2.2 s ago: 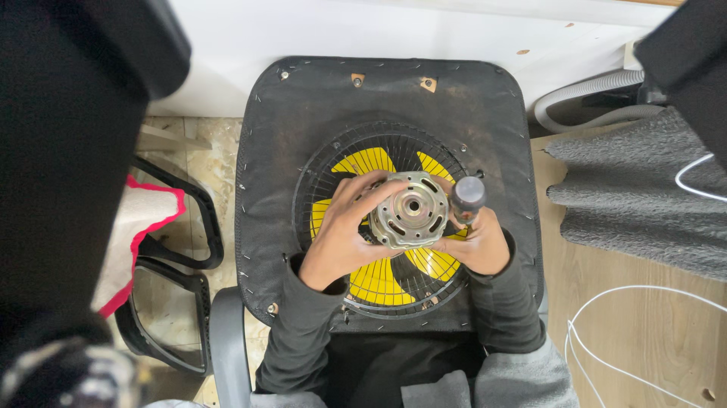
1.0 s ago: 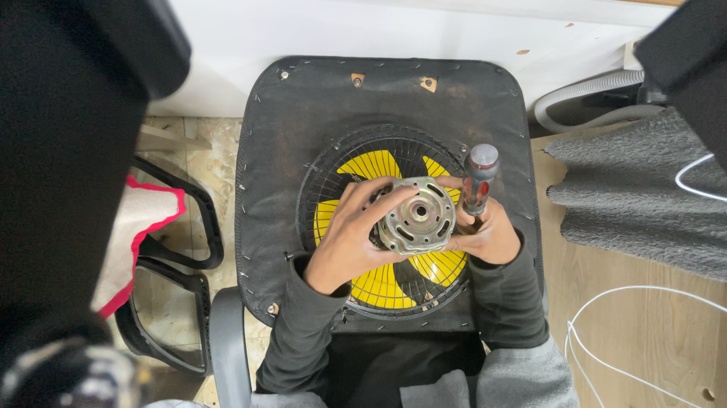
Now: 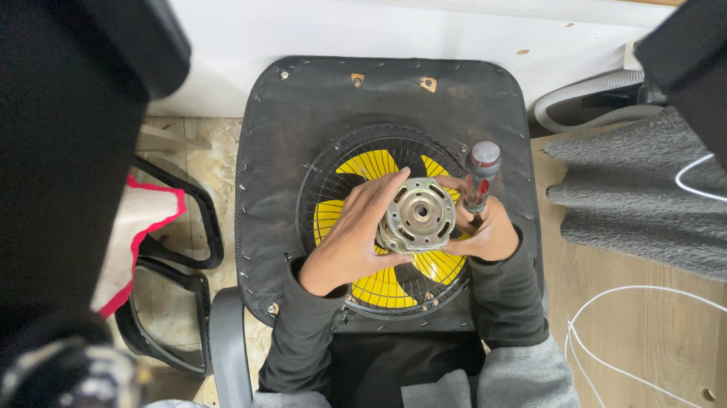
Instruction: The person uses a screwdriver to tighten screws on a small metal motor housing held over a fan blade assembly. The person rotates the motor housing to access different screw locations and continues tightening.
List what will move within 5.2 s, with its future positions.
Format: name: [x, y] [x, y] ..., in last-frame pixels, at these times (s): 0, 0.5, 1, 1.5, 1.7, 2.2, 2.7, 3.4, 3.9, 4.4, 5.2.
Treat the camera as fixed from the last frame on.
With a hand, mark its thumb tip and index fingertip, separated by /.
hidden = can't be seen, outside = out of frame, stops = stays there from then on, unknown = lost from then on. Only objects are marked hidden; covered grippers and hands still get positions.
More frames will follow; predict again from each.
red and black screwdriver: [479, 184] [472, 190] [528, 301] [408, 287] [403, 272] [408, 265] stops
right hand: [439, 245]/[474, 226] [438, 249]/[438, 189] [507, 296]/[491, 265] [424, 296]/[432, 259] [439, 267]/[457, 252] [443, 244]/[452, 230] [445, 242]/[455, 231] [441, 244]/[450, 233] [441, 242]/[450, 233] [438, 246]/[451, 231] [438, 250]/[450, 236]

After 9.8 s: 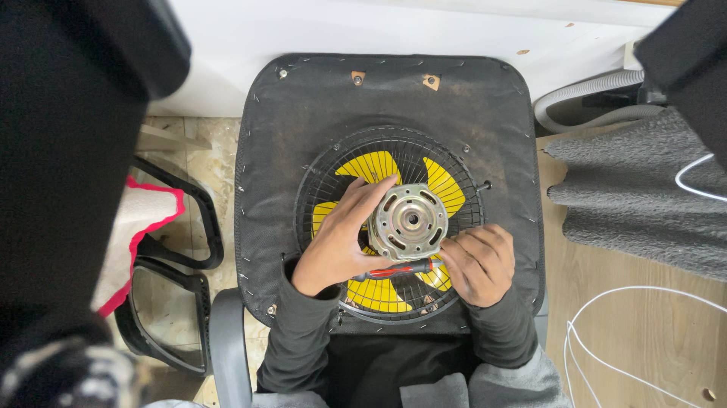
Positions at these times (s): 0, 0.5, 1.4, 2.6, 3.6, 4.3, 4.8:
right hand: [436, 249]/[445, 242] [435, 252]/[448, 238] [440, 249]/[445, 243] [444, 247]/[444, 241] [439, 248]/[448, 244] [457, 247]/[461, 250] [435, 261]/[453, 202]

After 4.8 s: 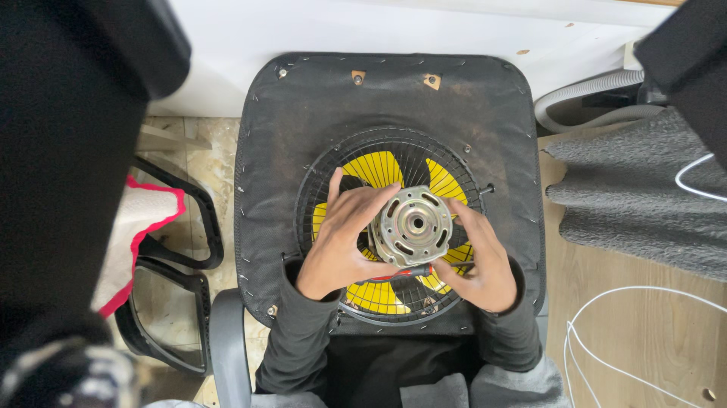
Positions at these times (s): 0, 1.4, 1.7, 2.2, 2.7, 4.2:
right hand: [435, 262]/[453, 202] [418, 264]/[436, 196] [419, 264]/[436, 195] [417, 266]/[434, 195] [420, 267]/[431, 202] [424, 275]/[434, 202]

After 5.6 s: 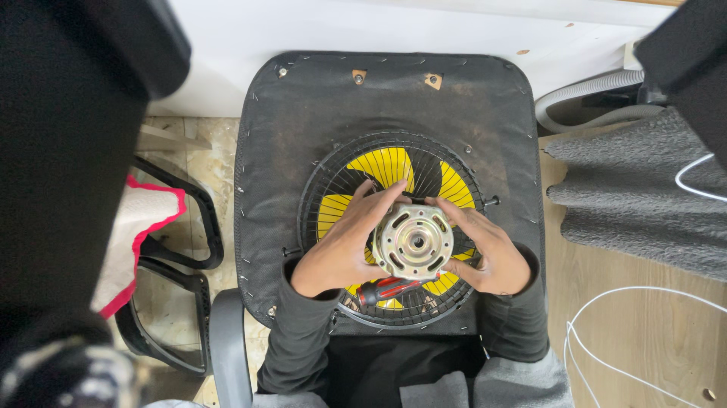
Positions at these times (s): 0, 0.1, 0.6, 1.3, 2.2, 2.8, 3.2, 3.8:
right hand: [443, 266]/[441, 199] [442, 268]/[442, 200] [438, 274]/[446, 203] [435, 279]/[436, 270] [429, 270]/[443, 202] [439, 267]/[443, 198] [453, 260]/[459, 206] [437, 270]/[445, 259]

